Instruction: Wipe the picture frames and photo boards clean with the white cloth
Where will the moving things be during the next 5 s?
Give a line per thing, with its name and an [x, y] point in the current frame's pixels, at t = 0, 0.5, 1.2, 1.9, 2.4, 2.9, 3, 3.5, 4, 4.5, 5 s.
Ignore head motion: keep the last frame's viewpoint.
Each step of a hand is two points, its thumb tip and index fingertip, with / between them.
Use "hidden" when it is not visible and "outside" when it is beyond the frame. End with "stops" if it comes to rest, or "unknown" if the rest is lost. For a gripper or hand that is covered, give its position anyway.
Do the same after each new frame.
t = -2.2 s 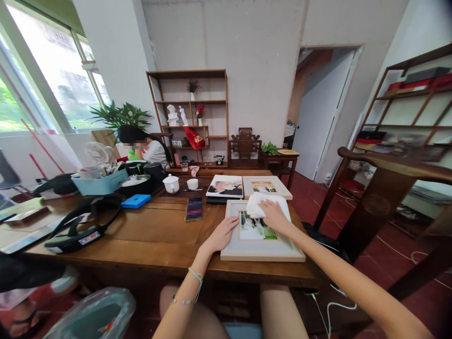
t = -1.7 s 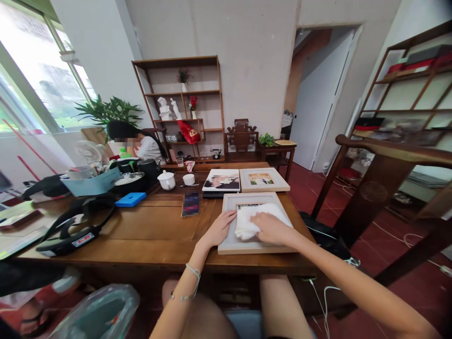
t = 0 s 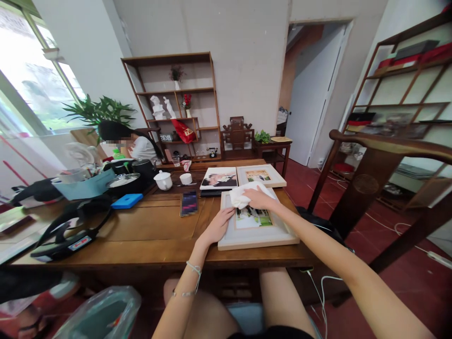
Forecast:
white cloth: [250, 195] [248, 222] [268, 191] [262, 217] [265, 195] [259, 216] [262, 204] [257, 217] [259, 195] [253, 223] [261, 204]
right hand: [252, 202]/[241, 199] [243, 238]/[235, 233] [275, 204]/[261, 193] [269, 230]/[256, 219] [263, 207]/[255, 196] [265, 230]/[249, 216] [265, 216]/[253, 202] [258, 230]/[250, 221] [266, 206]/[253, 194] [253, 235]/[247, 231] [262, 216]/[252, 203]

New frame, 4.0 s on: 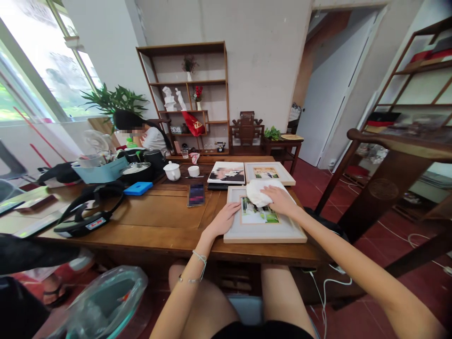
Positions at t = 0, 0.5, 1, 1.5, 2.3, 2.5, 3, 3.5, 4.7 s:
white cloth: [267, 192] [259, 220] [269, 201] [271, 199] [272, 201] [258, 210] [255, 192] [266, 214] [280, 203]
wooden frame with green garden wedding photo: [261, 211] [261, 211] [261, 211] [261, 211] [261, 211] [261, 211] [261, 211] [261, 211] [236, 180]
left hand: [233, 214]/[244, 206] [235, 214]/[245, 207] [233, 214]/[244, 206] [234, 214]/[245, 206] [234, 213]/[244, 206] [234, 211]/[242, 204] [235, 212]/[227, 195] [236, 213]/[222, 196] [204, 185]/[195, 178]
right hand: [273, 204]/[261, 191] [259, 231]/[253, 227] [269, 213]/[259, 200] [266, 208]/[260, 199] [270, 212]/[261, 201] [257, 222]/[251, 215] [256, 201]/[244, 193] [282, 220]/[260, 223] [286, 192]/[269, 190]

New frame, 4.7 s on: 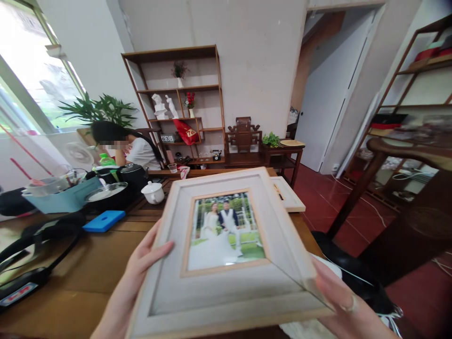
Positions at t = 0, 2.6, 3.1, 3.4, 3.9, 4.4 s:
wooden frame with green garden wedding photo: [225, 231] hidden hidden hidden [277, 193] [266, 193]
wooden frame with golden-toned wedding photo: [286, 193] [275, 185] [253, 167] [226, 175] [218, 214] [230, 244]
left hand: [174, 239]/[167, 218] [276, 201]/[281, 197] [255, 182]/[261, 179] [227, 192]/[231, 192] [212, 255]/[215, 259] [229, 295]/[226, 296]

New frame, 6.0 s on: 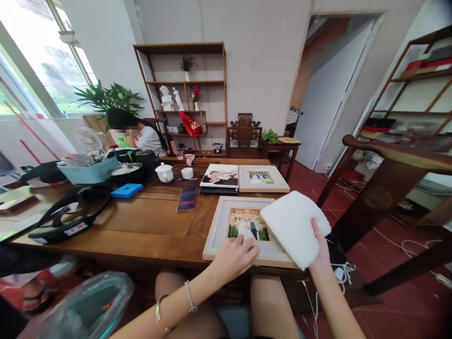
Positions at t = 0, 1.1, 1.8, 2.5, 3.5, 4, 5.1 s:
white cloth: [295, 224] [293, 221] [287, 221] [286, 221] [284, 190] [270, 191] [269, 194]
left hand: [251, 258]/[252, 253] [224, 229]/[221, 212] [219, 232]/[229, 214] [221, 222]/[227, 209] [225, 215]/[232, 205] stops
right hand: [309, 221]/[296, 215] [303, 218]/[301, 213] [295, 214]/[293, 209] [290, 215]/[291, 211] [289, 207]/[283, 190] [270, 202]/[265, 187] [267, 204]/[259, 191]

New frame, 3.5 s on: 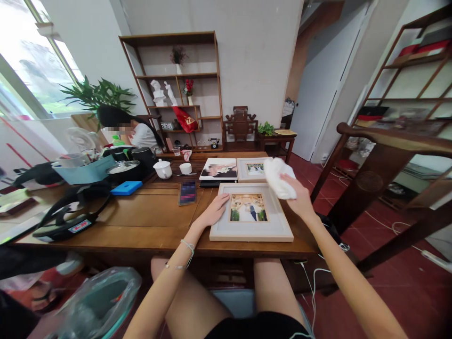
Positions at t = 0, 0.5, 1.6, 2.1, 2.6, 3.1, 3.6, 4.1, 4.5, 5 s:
white cloth: [280, 178] [267, 181] [266, 184] [261, 214] [259, 191] [271, 194] [270, 223] [263, 187] [245, 215] [269, 209]
right hand: [285, 195]/[280, 179] [267, 192]/[262, 178] [265, 194]/[257, 182] [261, 232]/[248, 213] [255, 204]/[247, 190] [273, 207]/[261, 192] [273, 241]/[259, 223] [259, 197]/[253, 183] [237, 231]/[233, 223] [275, 223]/[256, 211]

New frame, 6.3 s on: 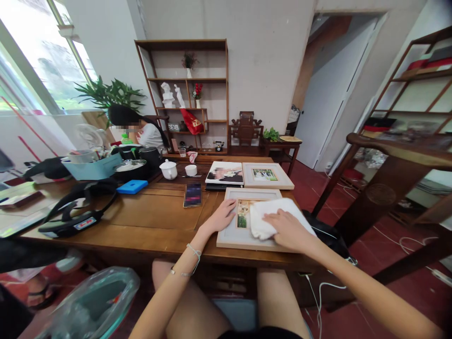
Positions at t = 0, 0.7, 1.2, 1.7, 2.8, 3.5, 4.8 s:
white cloth: [276, 218] [273, 194] [266, 217] [272, 216] [258, 235] [260, 210] [271, 226]
right hand: [280, 232]/[262, 220] [268, 205]/[262, 193] [268, 235]/[254, 214] [268, 232]/[258, 216] [270, 259]/[243, 232] [264, 226]/[247, 210] [276, 239]/[258, 233]

